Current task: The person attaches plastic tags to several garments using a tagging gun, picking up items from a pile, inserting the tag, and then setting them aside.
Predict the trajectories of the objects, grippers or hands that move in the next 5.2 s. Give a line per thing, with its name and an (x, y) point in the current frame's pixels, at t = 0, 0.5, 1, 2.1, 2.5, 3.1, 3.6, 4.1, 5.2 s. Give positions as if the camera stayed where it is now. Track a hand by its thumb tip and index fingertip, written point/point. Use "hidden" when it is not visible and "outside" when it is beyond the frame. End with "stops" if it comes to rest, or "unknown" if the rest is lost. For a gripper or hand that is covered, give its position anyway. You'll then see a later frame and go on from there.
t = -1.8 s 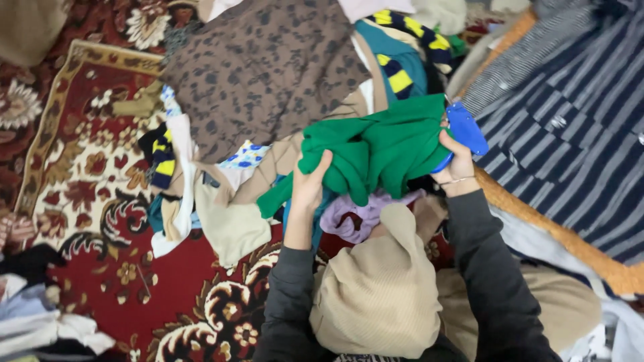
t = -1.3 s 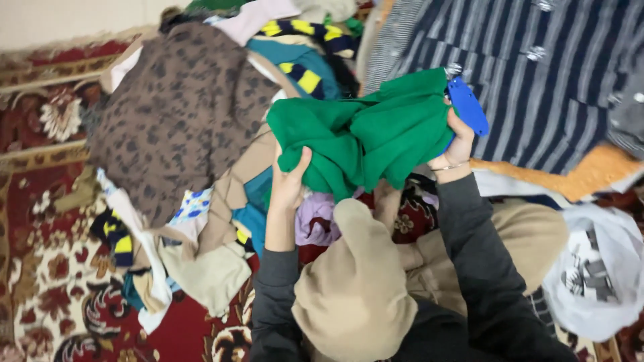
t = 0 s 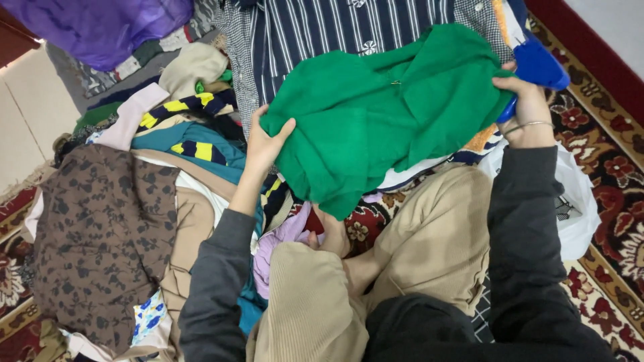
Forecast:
green knit cardigan: (382, 116) (386, 116) (387, 148) (393, 109) (389, 117) (382, 122) (382, 122) (380, 124) (378, 131)
blue tagging gun: (536, 68) (535, 79) (505, 79) (547, 50) (428, 101) (390, 104) (397, 91) (386, 99) (382, 103)
small gold safety pin: (395, 82) (395, 87) (404, 135) (399, 86) (399, 86) hidden hidden hidden hidden
left hand: (292, 120)/(269, 105) (306, 102)/(306, 106) (326, 122)/(327, 119) (381, 85)/(382, 74) (386, 107)/(382, 96) (378, 101)/(377, 98) (382, 95)/(382, 91) (375, 103)/(377, 99) (369, 99)/(371, 101)
right hand: (494, 80)/(509, 70) (503, 98)/(498, 62) (471, 96)/(476, 77) (516, 40)/(537, 32) (414, 111)/(427, 104) (396, 110)/(399, 102) (389, 105)/(399, 99) (378, 116)/(393, 105) (382, 116)/(387, 103)

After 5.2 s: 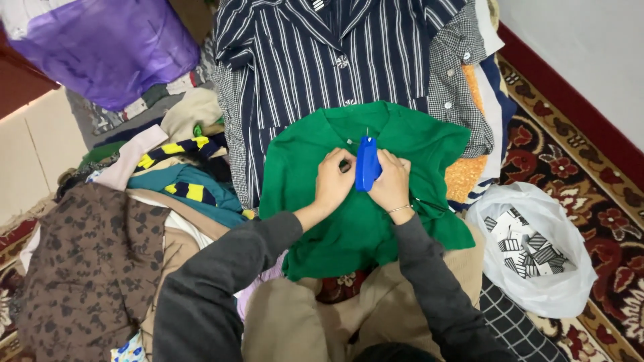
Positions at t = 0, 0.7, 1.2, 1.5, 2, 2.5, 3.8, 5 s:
blue tagging gun: (367, 164) (365, 167) (364, 169) (366, 170) (359, 172) (362, 178) (362, 179) (373, 177)

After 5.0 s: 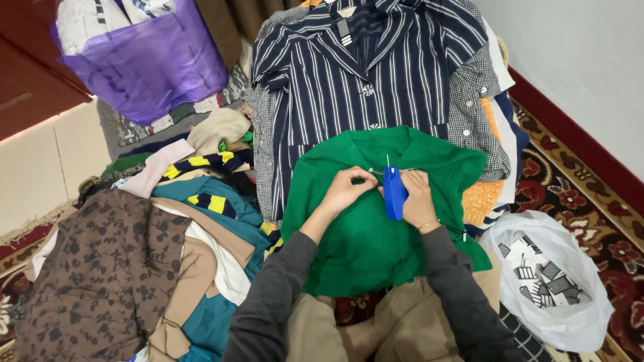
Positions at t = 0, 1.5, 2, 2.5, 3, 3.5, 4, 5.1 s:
blue tagging gun: (394, 193) (396, 190) (408, 184) (418, 178) (427, 175) (433, 176) (447, 170) (426, 172)
small gold safety pin: hidden hidden (385, 181) (392, 178) (397, 177) (399, 186) (389, 180) (393, 180)
left hand: (374, 186)/(377, 180) (380, 185)/(380, 180) (379, 184)/(379, 178) (384, 188)/(381, 176) (408, 198)/(399, 191) (397, 199)/(392, 194) (395, 199)/(390, 196) (388, 181)/(389, 178)
right hand: (379, 190)/(394, 183) (381, 188)/(394, 184) (388, 183)/(392, 177) (396, 177)/(398, 174) (399, 178)/(401, 173) (402, 178)/(405, 174) (413, 170)/(417, 168) (395, 183)/(399, 174)

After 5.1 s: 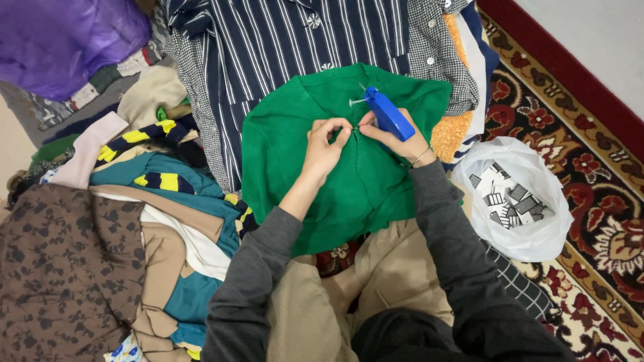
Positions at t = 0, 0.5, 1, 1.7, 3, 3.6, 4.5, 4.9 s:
blue tagging gun: (389, 115) (395, 110) (396, 110) (410, 100) stops
left hand: (349, 130)/(351, 127) (356, 134)/(353, 128) (361, 138)/(354, 137) (361, 146)/(349, 141) (266, 131)/(255, 117) (272, 93)/(276, 88) (279, 104)/(279, 103) (277, 103)/(281, 104)
right hand: (356, 132)/(360, 121) (364, 119)/(365, 119) (362, 118)/(362, 119) (379, 102)/(380, 104) (382, 100)/(382, 101) stops

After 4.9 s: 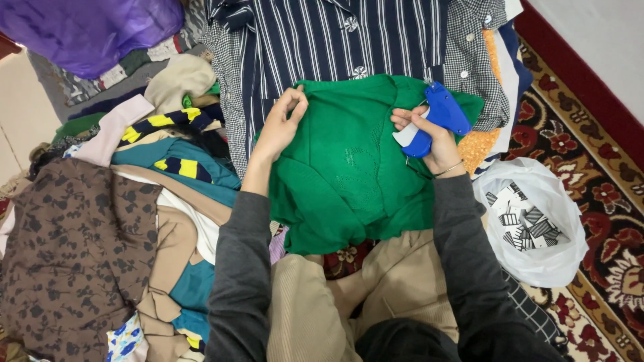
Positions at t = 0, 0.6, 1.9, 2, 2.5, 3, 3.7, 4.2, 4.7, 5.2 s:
green knit cardigan: (357, 163) (358, 162) (357, 162) (357, 162) (356, 162) (357, 161) (352, 160) (361, 150) (370, 136) (370, 136)
blue tagging gun: (443, 114) (443, 114) (442, 114) (442, 113) (442, 114) (469, 104) (444, 82) (466, 70) (531, 143) (585, 236)
left hand: (307, 102)/(311, 104) (296, 90)/(298, 91) (289, 87)/(290, 85) (289, 88)/(290, 88) (300, 91)/(300, 91) (310, 110)/(310, 110) (292, 102)/(293, 104) (297, 88)/(298, 89) (396, 134)/(395, 130) (515, 191)/(515, 189)
right hand: (412, 113)/(412, 112) (412, 114)/(412, 112) (412, 115)/(411, 113) (412, 114)/(411, 112) (412, 115)/(411, 112) (439, 104)/(437, 104) (408, 91)/(413, 90) (430, 68)/(432, 77) (503, 135)/(497, 132) (564, 216)/(551, 211)

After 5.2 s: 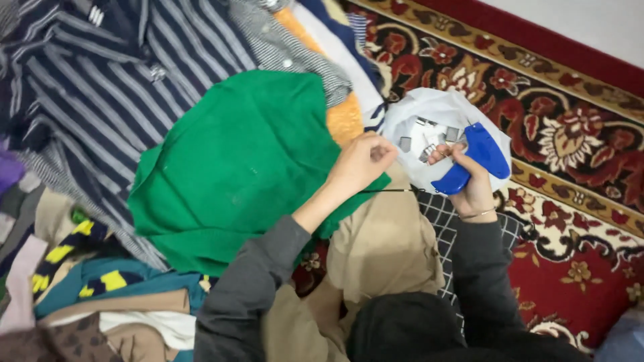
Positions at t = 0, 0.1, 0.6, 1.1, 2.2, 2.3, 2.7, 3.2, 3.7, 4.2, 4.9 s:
blue tagging gun: (480, 156) (498, 158) (505, 159) (472, 151) (440, 154) (439, 153) (438, 152) (445, 148) (445, 149) (455, 154) (472, 152)
black and white striped paper tag: hidden hidden hidden hidden hidden hidden hidden hidden (408, 140) (413, 136) (426, 158)
left hand: (394, 154)/(394, 151) (413, 146)/(412, 144) (408, 135)/(417, 127) (407, 153)/(413, 150) (402, 159)/(404, 148) (398, 159)/(401, 148) (402, 154)/(405, 140) (415, 150)/(417, 131) (424, 145)/(412, 132) (407, 136)/(406, 127) (430, 160)/(428, 143)
right hand: (455, 147)/(444, 146) (474, 149)/(468, 149) (481, 150)/(480, 152) (451, 143)/(452, 146) (419, 148)/(416, 148) (419, 148)/(416, 147) (418, 146)/(416, 147) (424, 141)/(418, 140) (424, 140)/(419, 143) (434, 146)/(430, 146) (447, 142)/(451, 140)

